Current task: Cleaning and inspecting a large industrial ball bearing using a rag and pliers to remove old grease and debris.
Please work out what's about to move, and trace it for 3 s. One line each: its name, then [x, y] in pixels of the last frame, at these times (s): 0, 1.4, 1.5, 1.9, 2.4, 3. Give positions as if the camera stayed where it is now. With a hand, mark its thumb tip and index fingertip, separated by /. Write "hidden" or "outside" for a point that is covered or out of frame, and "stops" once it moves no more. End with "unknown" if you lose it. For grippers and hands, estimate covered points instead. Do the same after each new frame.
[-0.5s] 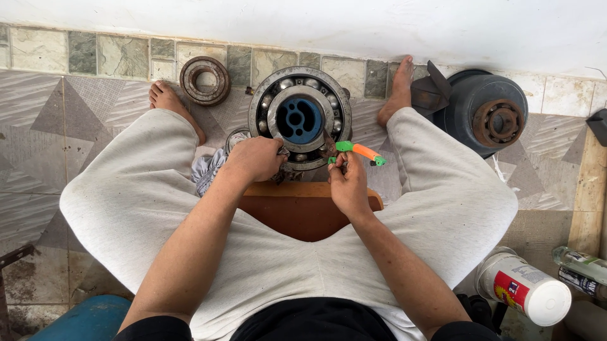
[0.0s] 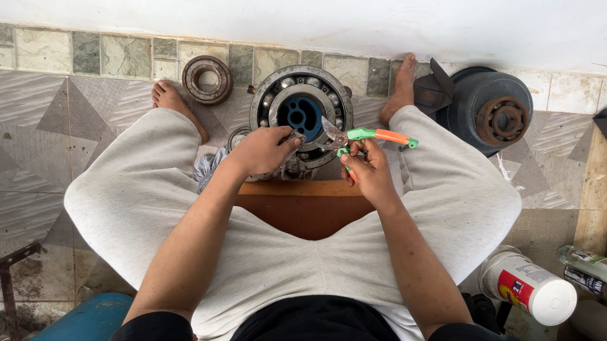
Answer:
green and orange handled pliers: [353, 141] [327, 180] [326, 178] stops
greasy gray rag: [283, 166] [265, 170] stops
left hand: [298, 141]/[295, 135] [274, 145]/[271, 134] [274, 145]/[271, 134] [275, 144]/[272, 134] [276, 145]/[272, 135] [276, 143]/[270, 141]
right hand: [343, 154]/[353, 155] [330, 183]/[317, 162] [329, 184]/[318, 160] [326, 181]/[324, 154] stops

